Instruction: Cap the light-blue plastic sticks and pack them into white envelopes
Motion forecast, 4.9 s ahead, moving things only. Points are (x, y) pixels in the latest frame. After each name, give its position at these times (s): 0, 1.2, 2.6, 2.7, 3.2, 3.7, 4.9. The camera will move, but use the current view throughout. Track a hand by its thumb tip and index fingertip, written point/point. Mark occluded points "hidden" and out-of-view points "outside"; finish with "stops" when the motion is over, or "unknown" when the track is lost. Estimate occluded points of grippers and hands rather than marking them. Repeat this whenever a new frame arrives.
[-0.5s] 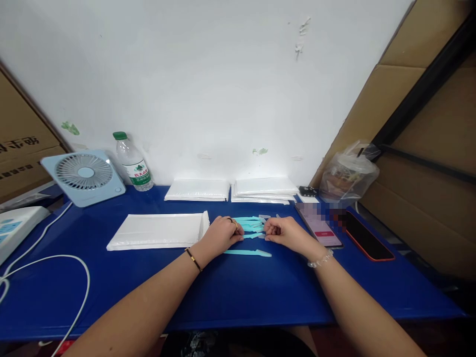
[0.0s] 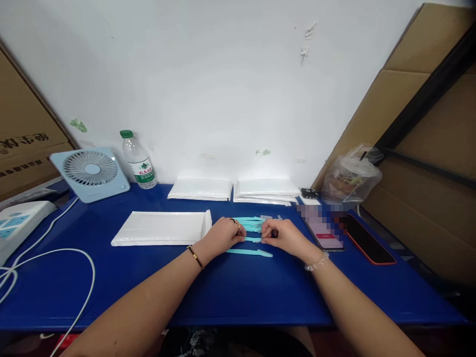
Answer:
left hand: (244, 240)/(244, 241) (240, 222)/(239, 226) (237, 225)/(239, 224) (237, 226)/(239, 226) (238, 228)/(237, 230) (237, 227)/(237, 229) (240, 227)/(241, 225)
right hand: (263, 242)/(264, 237) (268, 224)/(264, 224) (286, 223)/(280, 223) (285, 226)/(280, 226) (275, 222)/(276, 224) (274, 229)/(272, 228) (275, 224)/(272, 225)

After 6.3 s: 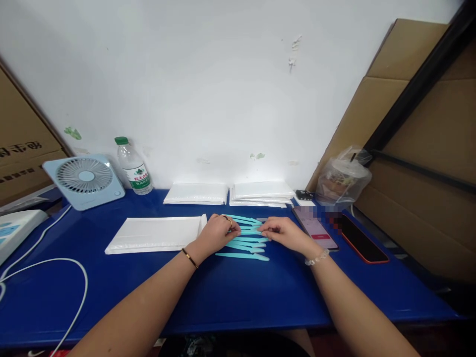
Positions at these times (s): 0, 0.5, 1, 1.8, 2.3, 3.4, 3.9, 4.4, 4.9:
left hand: (240, 231)/(238, 234) (231, 227)/(230, 229) (236, 219)/(229, 225) (234, 215)/(228, 223) (241, 227)/(236, 231) (230, 220)/(229, 226) (232, 222)/(231, 229) (239, 229)/(241, 218) (240, 230)/(240, 219)
right hand: (264, 230)/(259, 231) (269, 223)/(268, 225) (274, 215)/(271, 213) (272, 214)/(268, 213) (273, 217)/(270, 216) (273, 218)/(272, 217) (265, 224)/(264, 223) stops

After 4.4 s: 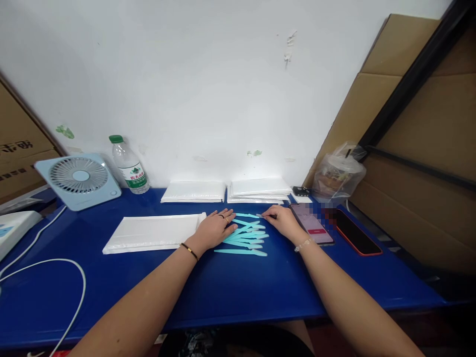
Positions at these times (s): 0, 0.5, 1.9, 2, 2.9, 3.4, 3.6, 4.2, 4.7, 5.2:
white padded envelope: (153, 233) (153, 233) (153, 233) (153, 233) (185, 233) (201, 235) (206, 228) (221, 226) (242, 296) (206, 297)
bunch of light-blue plastic sticks: (245, 234) (245, 234) (258, 263) (264, 290) (275, 226) (261, 194) (221, 172) hidden hidden hidden
left hand: (237, 226)/(238, 216) (238, 228)/(238, 216) (265, 273)/(257, 275) (281, 293)/(269, 298) (209, 239)/(217, 215) (240, 219)/(234, 194) (237, 204)/(212, 181) (240, 226)/(225, 187) (249, 279)/(268, 231) (222, 342)/(231, 324)
right hand: (265, 216)/(260, 218) (263, 218)/(258, 221) (272, 285)/(254, 233) (268, 309)/(247, 251) (276, 204)/(272, 213) (236, 193)/(237, 189) (202, 185)/(208, 173) (252, 178)/(243, 174) (283, 277)/(273, 246) (245, 323)/(233, 306)

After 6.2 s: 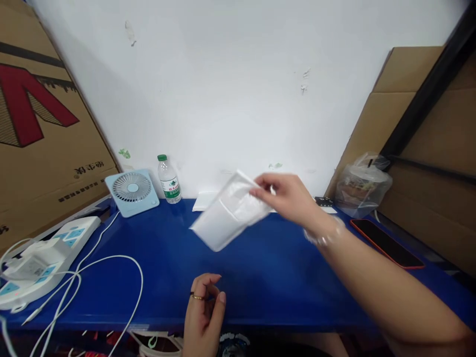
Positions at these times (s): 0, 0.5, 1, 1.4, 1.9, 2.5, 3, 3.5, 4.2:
white padded envelope: (231, 211) (220, 195) (224, 196) stops
white padded envelope: (283, 197) (283, 197) (279, 197) (285, 198) (254, 217) (232, 207) (188, 196) (186, 241) (186, 241)
bunch of light-blue plastic sticks: hidden hidden hidden hidden hidden (265, 227) (252, 234) (268, 239) (272, 237)
right hand: (253, 194)/(253, 198) (246, 194)/(247, 194) (286, 197)/(281, 196) (283, 187)/(280, 193) (282, 207)/(275, 210) (262, 233)/(260, 223) (260, 241)/(255, 228) (286, 234)/(278, 217) (284, 228)/(277, 220)

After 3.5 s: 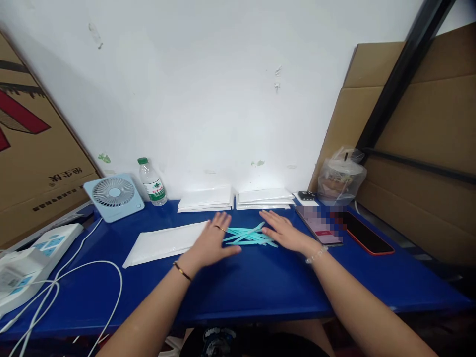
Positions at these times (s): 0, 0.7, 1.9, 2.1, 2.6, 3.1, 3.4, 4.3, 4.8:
bunch of light-blue plastic sticks: (247, 236) (251, 233) (241, 228) stops
left hand: (237, 251)/(228, 218) (248, 234)/(243, 218) (233, 218)/(233, 220) (232, 219)/(233, 219) (240, 226)/(237, 227) (235, 222)/(236, 216) (238, 227)/(242, 226) (238, 225)/(238, 229) (244, 236)/(241, 234)
right hand: (263, 230)/(258, 214) (264, 224)/(258, 217) (264, 217)/(263, 219) (268, 218)/(267, 217) (263, 227)/(266, 227) (269, 226)/(268, 218) (270, 220)/(268, 218) (263, 225)/(266, 228) (254, 236)/(256, 235)

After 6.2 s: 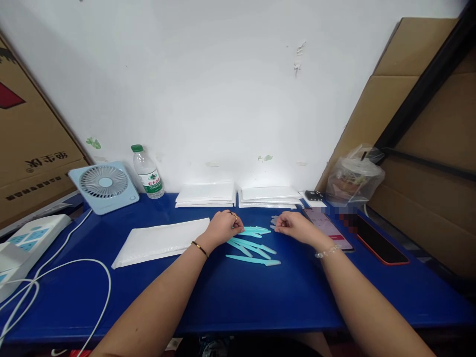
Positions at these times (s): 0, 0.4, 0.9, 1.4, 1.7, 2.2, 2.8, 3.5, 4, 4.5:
left hand: (243, 230)/(242, 232) (247, 232)/(245, 232) (246, 235)/(247, 226) (243, 232)/(250, 227) (248, 232)/(249, 233) (237, 251)/(235, 246) (245, 236)/(244, 232) (252, 233)/(251, 233) (245, 220)/(244, 224) (245, 221)/(243, 225)
right hand: (276, 230)/(278, 231) (270, 252)/(273, 249) (276, 230)/(278, 230) (264, 248)/(267, 247) (267, 233)/(269, 234) (257, 246)/(260, 247) (279, 228)/(282, 231) (269, 242)/(273, 244) (279, 214)/(275, 211) (276, 210)/(276, 215)

